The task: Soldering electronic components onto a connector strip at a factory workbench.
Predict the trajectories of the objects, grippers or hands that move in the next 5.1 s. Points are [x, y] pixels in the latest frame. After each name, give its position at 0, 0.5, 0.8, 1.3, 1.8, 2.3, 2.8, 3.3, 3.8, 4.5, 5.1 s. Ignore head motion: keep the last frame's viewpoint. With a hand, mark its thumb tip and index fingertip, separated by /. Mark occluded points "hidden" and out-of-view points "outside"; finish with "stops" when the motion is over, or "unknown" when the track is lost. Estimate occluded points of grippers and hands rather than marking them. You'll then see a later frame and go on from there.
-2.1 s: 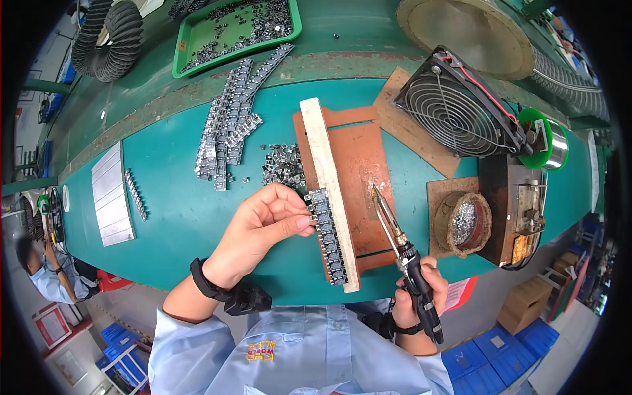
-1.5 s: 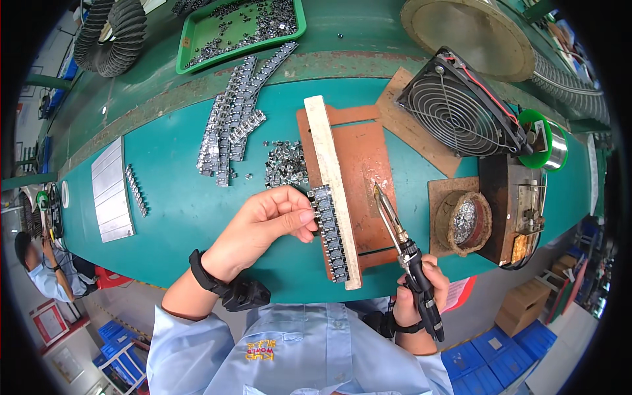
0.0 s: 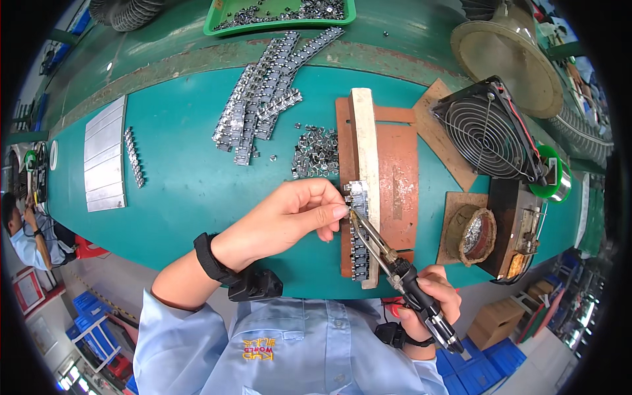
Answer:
black-handled soldering iron: [404, 276] [407, 277] [405, 278] [402, 279] [430, 264] [427, 264] stops
small metal electronic component: hidden hidden hidden hidden hidden [297, 175] [302, 176] [340, 216] [339, 212] [338, 209] [341, 214]
left hand: [345, 209]/[341, 219] [345, 208]/[341, 218] [346, 209]/[340, 218] [345, 210]/[340, 217] [341, 207]/[339, 215] [287, 179]/[285, 170] [295, 188]/[292, 181] [330, 222]/[328, 216] [333, 218]/[331, 210] [334, 218]/[329, 208] [335, 219]/[336, 226]
right hand: [391, 308]/[419, 282] [392, 310]/[421, 283] [392, 309]/[419, 282] [393, 310]/[419, 283] [412, 290]/[439, 270] [408, 287]/[437, 268] [405, 284]/[434, 271] [402, 287]/[432, 270] [398, 291]/[431, 271] [398, 288]/[431, 273] [405, 299]/[435, 274]

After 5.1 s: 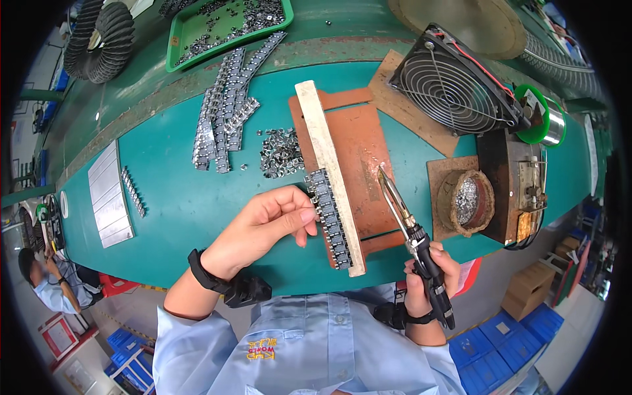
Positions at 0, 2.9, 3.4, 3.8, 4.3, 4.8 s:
black-handled soldering iron: [418, 245] [476, 282] [448, 264] [424, 242] [418, 245] [414, 245]
small metal electronic component: [244, 167] [244, 167] [244, 167] [245, 165] [315, 218] [317, 214]
right hand: [402, 283]/[431, 251] [452, 295]/[476, 282] [433, 286]/[459, 266] [405, 273]/[431, 249] [399, 271]/[425, 251] [394, 269]/[423, 252]

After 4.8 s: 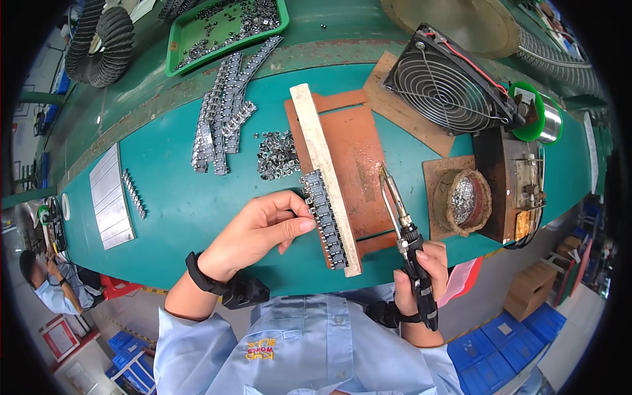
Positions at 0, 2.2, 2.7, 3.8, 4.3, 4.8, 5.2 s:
black-handled soldering iron: [411, 245] [408, 244] hidden [383, 275] stops

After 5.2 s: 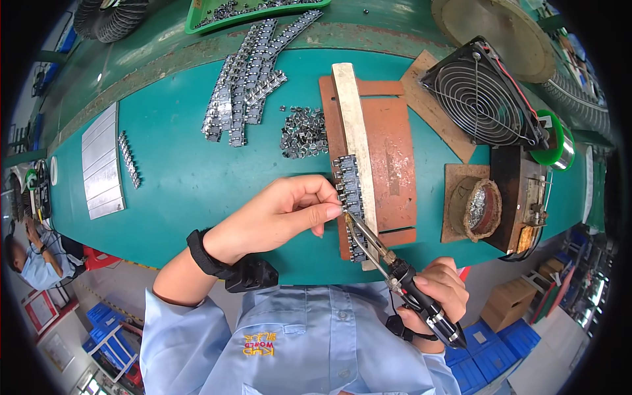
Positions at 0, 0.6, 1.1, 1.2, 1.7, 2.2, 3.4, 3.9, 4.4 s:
black-handled soldering iron: [401, 275] [433, 241] [433, 243] [433, 242] [431, 242] [429, 241] stops
small metal electronic component: hidden hidden [294, 157] [293, 156] [306, 171] [337, 221] stops
left hand: [338, 211]/[335, 215] [335, 210]/[334, 214] [285, 163]/[282, 153] [285, 163]/[285, 152] [292, 178]/[290, 172] [327, 219]/[330, 221] stops
right hand: [392, 316]/[420, 279] [418, 272]/[445, 242] [420, 273]/[444, 243] [419, 273]/[444, 243] [416, 272]/[442, 243] [412, 273]/[441, 244] [409, 272]/[437, 245] unknown

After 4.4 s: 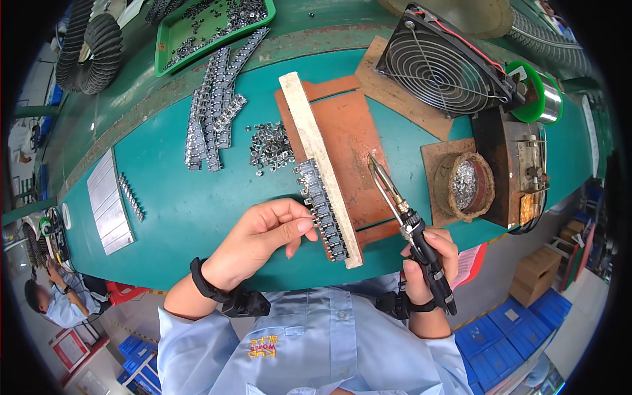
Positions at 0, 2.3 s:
black-handled soldering iron: [413, 229] [399, 277]
right hand: [398, 262]/[424, 235] [392, 312]/[417, 279]

